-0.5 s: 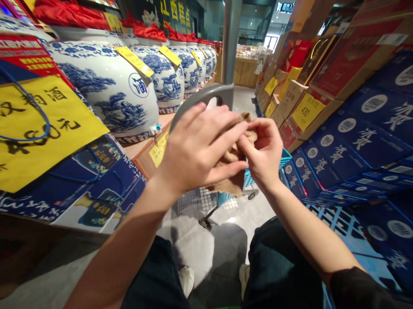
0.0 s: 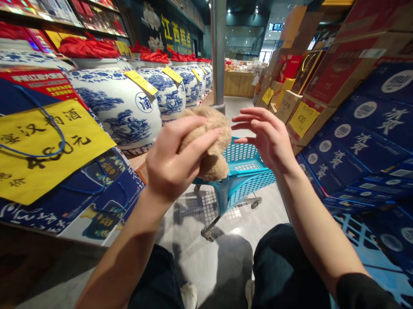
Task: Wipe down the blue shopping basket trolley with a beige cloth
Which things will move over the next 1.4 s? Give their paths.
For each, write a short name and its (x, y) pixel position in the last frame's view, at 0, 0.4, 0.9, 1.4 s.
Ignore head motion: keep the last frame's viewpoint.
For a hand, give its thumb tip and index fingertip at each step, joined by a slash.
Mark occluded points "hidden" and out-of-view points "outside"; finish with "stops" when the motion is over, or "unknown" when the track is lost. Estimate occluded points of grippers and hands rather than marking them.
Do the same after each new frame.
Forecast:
beige cloth: (210, 142) (194, 131) (193, 126) (193, 125)
blue shopping basket trolley: (234, 176) (234, 169) (232, 167) (232, 165)
left hand: (202, 146)/(224, 131) (188, 123)/(203, 96) (193, 105)/(193, 107) (193, 108)/(190, 107)
right hand: (245, 122)/(230, 114) (215, 122)/(203, 111) (209, 120)/(202, 107) (208, 118)/(200, 107)

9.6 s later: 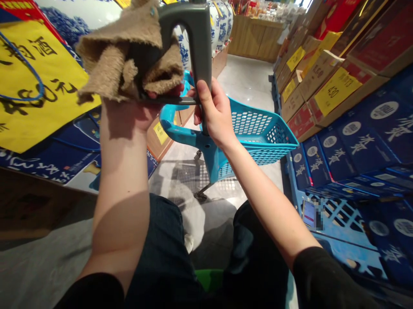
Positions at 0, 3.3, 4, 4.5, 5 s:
beige cloth: (129, 56) (166, 52) (162, 58) (164, 74) (158, 91)
left hand: (108, 36)/(152, 37) (128, 34)/outside (167, 73)/(144, 22) (172, 82)/(165, 51) (189, 118)/(177, 89)

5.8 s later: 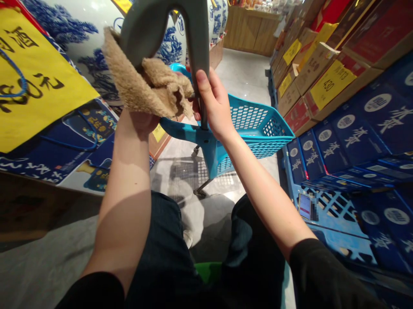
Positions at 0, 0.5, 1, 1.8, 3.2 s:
beige cloth: (147, 82) (123, 74) (145, 66) hidden (173, 83)
blue shopping basket trolley: (226, 134) (227, 134) (227, 131) (229, 136) (234, 138)
left hand: (157, 59)/(171, 82) (157, 86)/(161, 72) (162, 59)/(132, 45) unknown
right hand: (198, 76)/(177, 68) (199, 69)/(181, 68) (199, 67)/(182, 68) (204, 71)/(187, 77) (230, 58)/(197, 86)

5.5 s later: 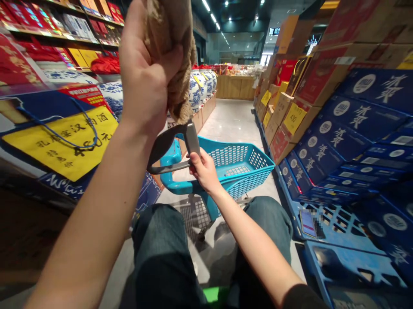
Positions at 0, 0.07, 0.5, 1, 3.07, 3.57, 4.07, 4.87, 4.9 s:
beige cloth: hidden (165, 35) outside (158, 130) hidden hidden hidden hidden hidden
blue shopping basket trolley: (223, 176) (220, 181) (213, 238) (207, 260) (219, 267) (222, 278) (224, 254) hidden hidden
right hand: (189, 151)/(188, 159) (186, 157)/(187, 164) (181, 124)/(178, 115) unknown

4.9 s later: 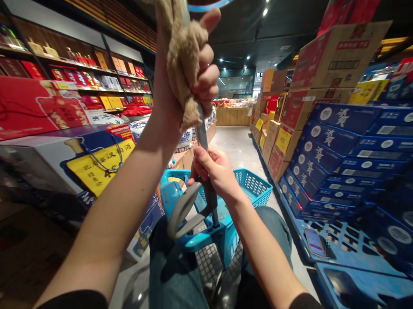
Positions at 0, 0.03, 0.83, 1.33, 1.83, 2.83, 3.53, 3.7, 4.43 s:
beige cloth: (182, 60) (184, 70) (226, 95) (243, 119) (247, 117) (222, 202) (222, 206) (237, 212) (235, 214)
blue shopping basket trolley: (218, 215) (218, 215) (213, 210) (213, 212) (211, 206) (225, 198) (224, 191) (226, 189) (226, 186)
left hand: (215, 23)/(225, 16) (220, 37)/(227, 32) (224, 85)/(221, 100) (241, 121)/(242, 127) (237, 124)/(232, 122) (214, 206)/(221, 197) (213, 216)/(229, 200) (227, 214)/(241, 204) (228, 219)/(235, 207)
right hand: (192, 145)/(200, 164) (190, 147)/(199, 164) (193, 165)/(201, 175) (197, 175)/(211, 179) (222, 172)/(231, 173) (292, 146)/(287, 136) (230, 197)/(229, 191) (234, 195)/(231, 192) (240, 193)/(233, 189)

